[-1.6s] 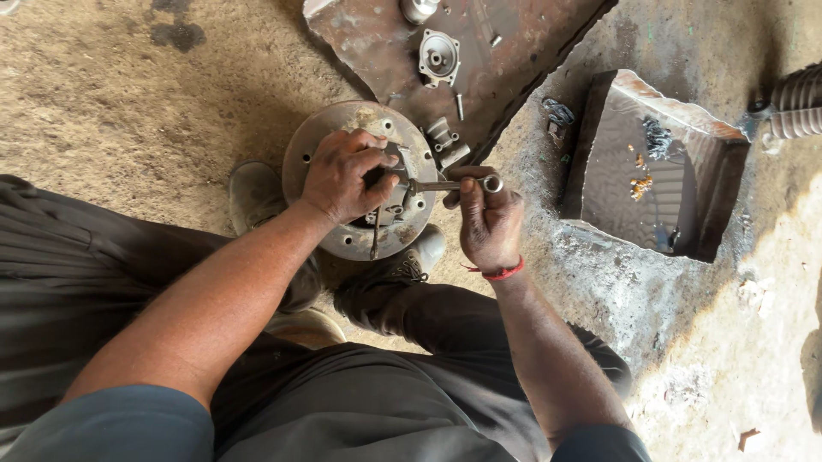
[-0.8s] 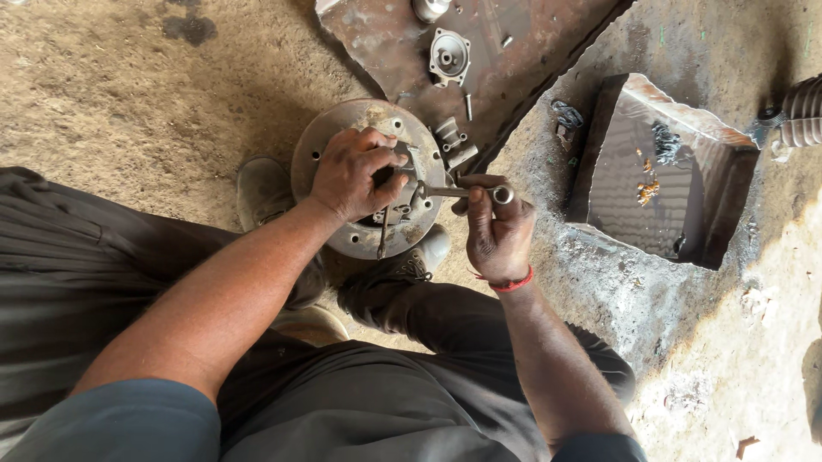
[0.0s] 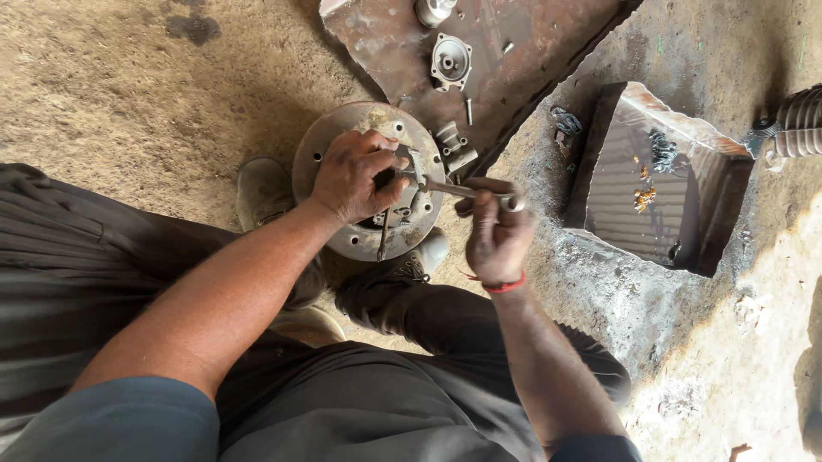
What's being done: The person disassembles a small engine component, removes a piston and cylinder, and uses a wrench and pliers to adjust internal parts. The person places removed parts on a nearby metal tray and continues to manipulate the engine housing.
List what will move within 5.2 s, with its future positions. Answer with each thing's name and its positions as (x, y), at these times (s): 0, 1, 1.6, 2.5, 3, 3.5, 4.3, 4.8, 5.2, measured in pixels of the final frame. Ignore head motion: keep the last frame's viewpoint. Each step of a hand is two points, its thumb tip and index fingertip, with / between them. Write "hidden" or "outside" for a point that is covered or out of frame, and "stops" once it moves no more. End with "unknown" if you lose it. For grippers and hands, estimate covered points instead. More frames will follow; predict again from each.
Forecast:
metal socket-end wrench: (467, 193) (448, 142) (455, 150) (428, 261) (490, 197) (432, 150) (434, 148) (454, 162) (413, 242)
right hand: (485, 189)/(472, 184) (454, 107)/(444, 116) (461, 123)/(455, 126) (408, 247)/(407, 242) (501, 178)/(474, 174) (436, 102)/(423, 126) (437, 113)/(430, 132) (521, 106)/(474, 130) (386, 288)/(382, 267)

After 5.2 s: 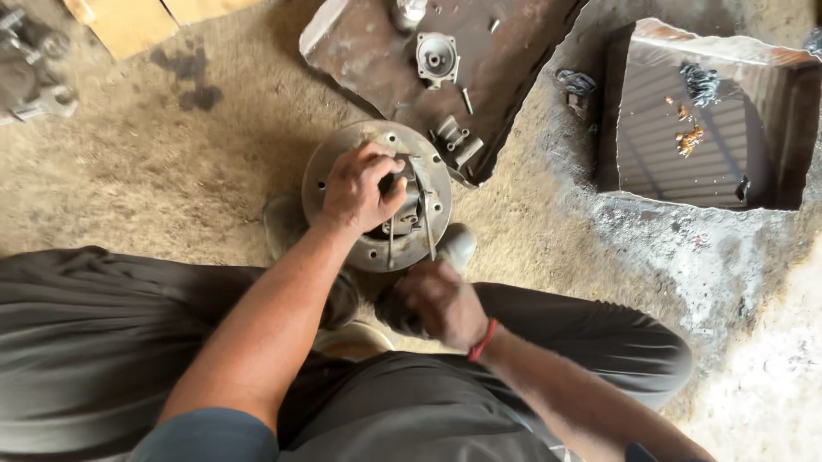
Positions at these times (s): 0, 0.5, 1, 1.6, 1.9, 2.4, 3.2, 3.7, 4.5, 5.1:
metal socket-end wrench: (430, 244) (422, 238) (451, 232) (504, 188) (446, 143) (432, 152) (436, 149) (433, 175) (423, 276) (454, 152)
right hand: (414, 293)/(404, 274) (407, 250)/(436, 236) (458, 250)/(458, 236) (513, 162)/(511, 172) (464, 94)/(455, 112) (433, 99)/(429, 116) (438, 98)/(432, 115) (431, 143)/(431, 149) (435, 307)/(421, 309) (466, 101)/(456, 105)

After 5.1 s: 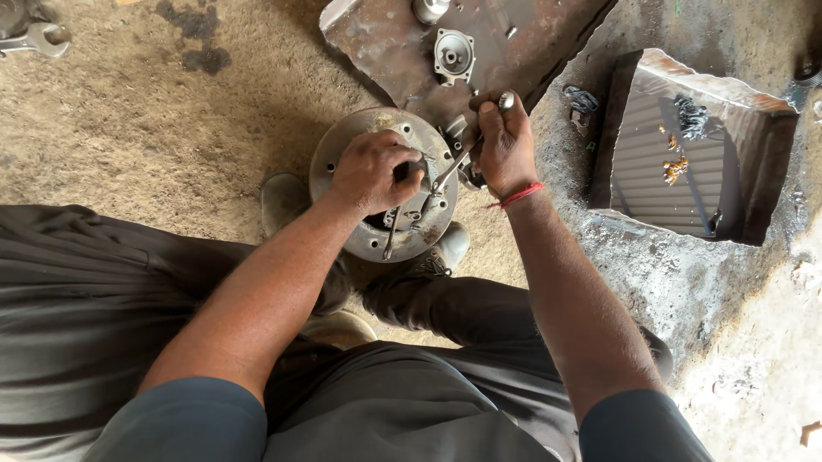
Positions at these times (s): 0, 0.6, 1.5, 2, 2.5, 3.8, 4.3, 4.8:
metal socket-end wrench: (467, 150) (452, 156) (429, 261) (467, 145) (456, 155) (505, 179) (449, 153) (459, 173)
right hand: (488, 101)/(476, 103) (461, 107)/(456, 128) (435, 306)/(415, 304) (495, 96)/(494, 103) (476, 97)/(471, 109) (520, 160)/(491, 182) (461, 100)/(447, 120) (473, 148)/(459, 168)

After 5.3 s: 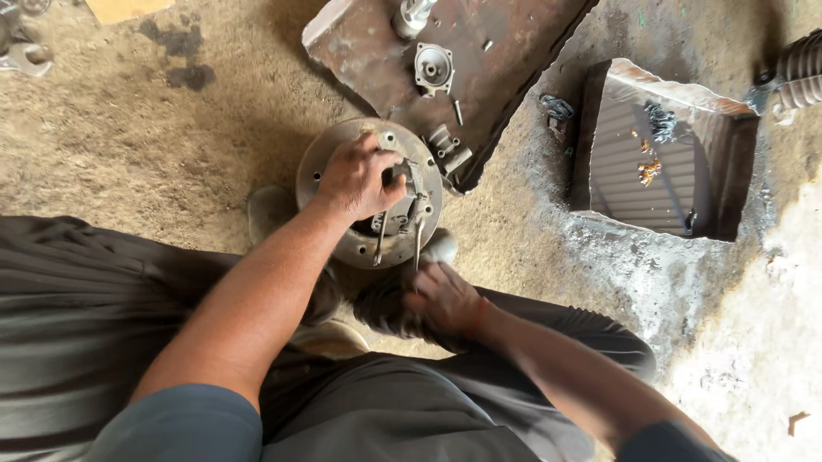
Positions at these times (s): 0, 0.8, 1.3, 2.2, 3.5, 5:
metal socket-end wrench: (417, 257) (436, 162) (434, 163) hidden (420, 154) (417, 161)
left hand: (402, 177)/(398, 158) (402, 182)/(398, 163) (401, 182)/(396, 164) (373, 185)/(378, 163) (379, 174)/(376, 154) (378, 177)/(374, 153)
right hand: (412, 295)/(409, 291) (446, 104)/(433, 125) (446, 106)/(434, 130) (424, 130)/(423, 98) (432, 97)/(418, 129) (460, 74)/(440, 105)

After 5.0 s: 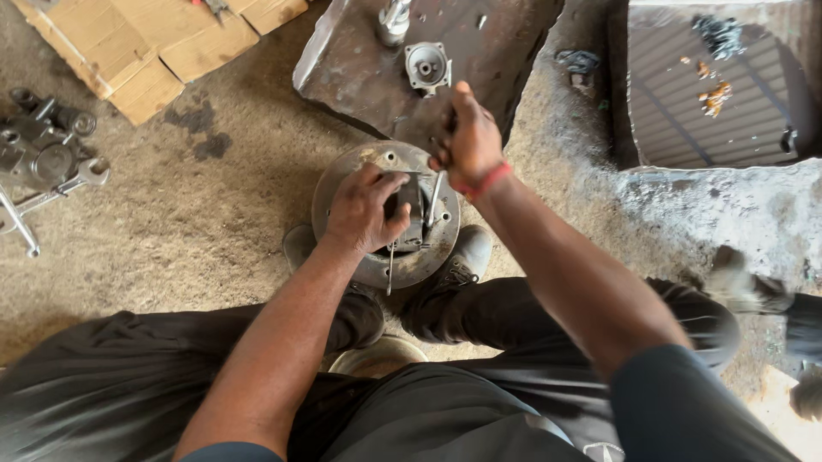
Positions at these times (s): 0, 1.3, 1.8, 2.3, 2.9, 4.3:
metal socket-end wrench: (439, 180) (439, 211) (418, 261) (471, 207) (455, 179) (409, 179)
left hand: (407, 202)/(399, 178) (425, 190)/(413, 176) (441, 188)/(428, 176) (440, 187)/(430, 174) (414, 181)/(406, 175) (411, 174)/(394, 178)
right hand: (462, 81)/(449, 118) (440, 146)/(435, 173) (430, 292)/(419, 289) (501, 169)/(478, 182) (496, 98)/(480, 126) (409, 80)/(403, 113)

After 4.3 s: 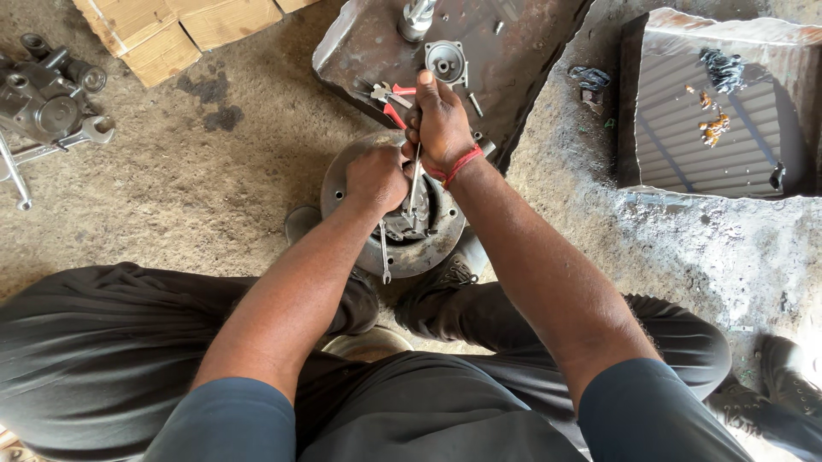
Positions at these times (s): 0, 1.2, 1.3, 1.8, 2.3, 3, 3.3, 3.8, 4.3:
metal socket-end wrench: (417, 164) (415, 245) (413, 245) (442, 163) (423, 158) (423, 161) (419, 166) (424, 247) (422, 254)
left hand: (418, 161)/(400, 165) (414, 163)/(409, 159) (416, 161)/(410, 154) (422, 161)/(413, 155) (421, 158)/(413, 154) (423, 159)/(411, 155) (420, 159)/(409, 160) (419, 155)/(409, 150) (425, 167)/(407, 153)
right hand: (429, 65)/(418, 97) (408, 322)/(416, 313) (414, 321)/(418, 313) (468, 73)/(458, 99) (427, 69)/(420, 90) (421, 73)/(414, 89) (404, 92)/(397, 99) (407, 314)/(401, 300) (420, 280)/(428, 235)

